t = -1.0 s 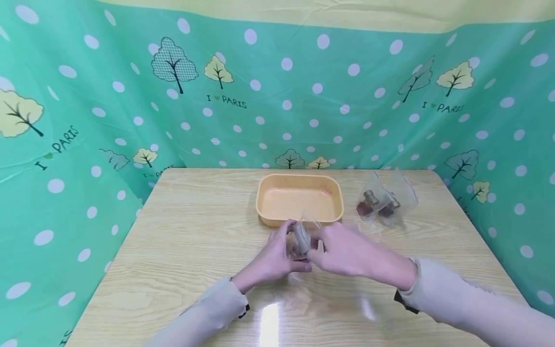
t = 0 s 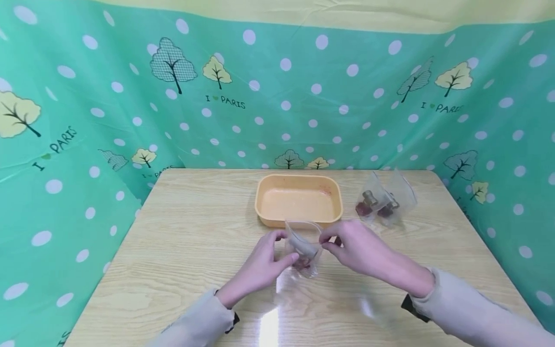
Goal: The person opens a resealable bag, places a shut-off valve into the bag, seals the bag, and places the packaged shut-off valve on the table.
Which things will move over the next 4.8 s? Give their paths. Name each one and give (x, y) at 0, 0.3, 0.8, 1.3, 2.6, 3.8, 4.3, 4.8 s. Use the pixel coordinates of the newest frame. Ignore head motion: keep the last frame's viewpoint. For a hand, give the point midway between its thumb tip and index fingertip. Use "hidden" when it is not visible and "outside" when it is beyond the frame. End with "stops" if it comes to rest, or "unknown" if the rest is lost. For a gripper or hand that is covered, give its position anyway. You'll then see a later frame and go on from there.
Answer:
left hand: (291, 245) (286, 227) (286, 231) (284, 237) stops
right hand: (321, 248) (319, 247) (326, 241) (333, 231) (289, 237) (292, 237) (298, 237) (305, 237)

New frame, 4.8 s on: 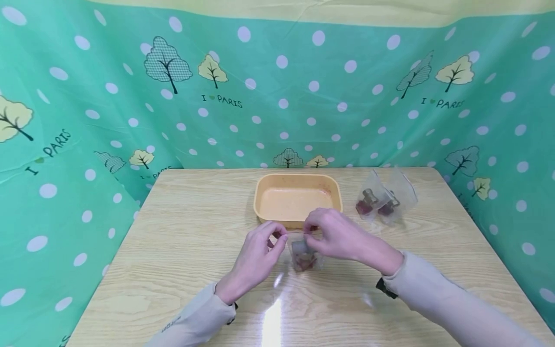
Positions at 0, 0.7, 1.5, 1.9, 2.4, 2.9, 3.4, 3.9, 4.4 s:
right hand: (304, 238) (309, 238) (314, 238) (324, 239) (329, 238) (321, 238) (313, 238) (301, 239) (307, 241)

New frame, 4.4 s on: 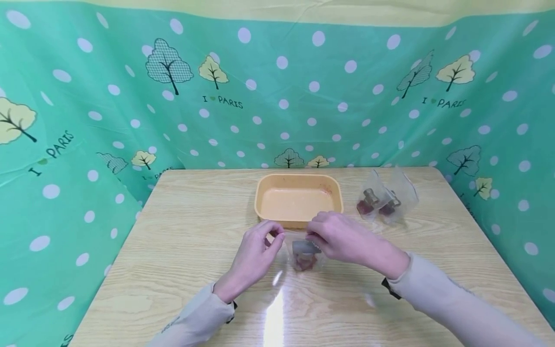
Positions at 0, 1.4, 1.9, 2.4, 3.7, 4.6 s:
clear resealable plastic bag: (305, 251) (327, 246) (344, 245) (352, 239) (354, 208) (352, 197)
metal shut-off valve with red handle: (305, 254) (326, 245) (342, 243) (351, 237) (351, 207) (350, 198)
right hand: (308, 241) (331, 237) (350, 232) (360, 222) (360, 196) (359, 190)

